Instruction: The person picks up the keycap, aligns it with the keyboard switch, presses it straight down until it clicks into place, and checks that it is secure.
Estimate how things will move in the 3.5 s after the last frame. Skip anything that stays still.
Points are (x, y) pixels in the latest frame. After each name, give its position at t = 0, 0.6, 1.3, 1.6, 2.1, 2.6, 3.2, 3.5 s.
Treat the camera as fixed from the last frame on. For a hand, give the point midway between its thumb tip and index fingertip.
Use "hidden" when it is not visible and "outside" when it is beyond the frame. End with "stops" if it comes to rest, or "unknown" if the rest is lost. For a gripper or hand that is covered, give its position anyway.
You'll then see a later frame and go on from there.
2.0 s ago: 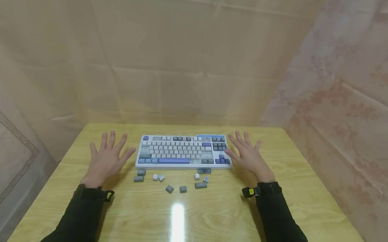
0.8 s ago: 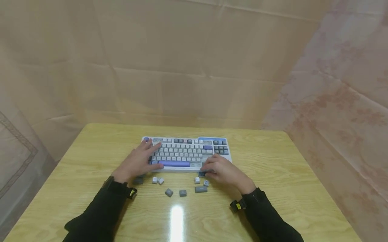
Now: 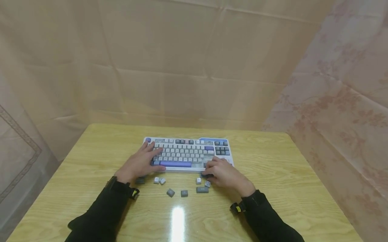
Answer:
long dark gray keycap: (206, 175) (206, 177) (205, 175) (208, 170) (210, 166) (211, 165) (211, 158) (210, 158)
right hand: (205, 178) (205, 180) (205, 176) (207, 171) (209, 168) (208, 167) (210, 160) (209, 159)

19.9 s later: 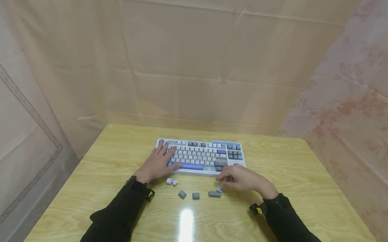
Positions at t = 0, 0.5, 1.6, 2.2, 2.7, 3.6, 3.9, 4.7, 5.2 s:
right hand: (219, 184) (219, 192) (220, 191) (218, 190) (215, 183) (216, 185) (215, 182) (217, 184) (216, 186)

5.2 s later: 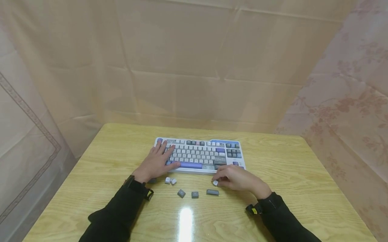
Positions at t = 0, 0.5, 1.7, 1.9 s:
small white keycap: (215, 183) (215, 183) (217, 182) (218, 172)
right hand: (215, 184) (214, 185) (215, 185) (216, 175)

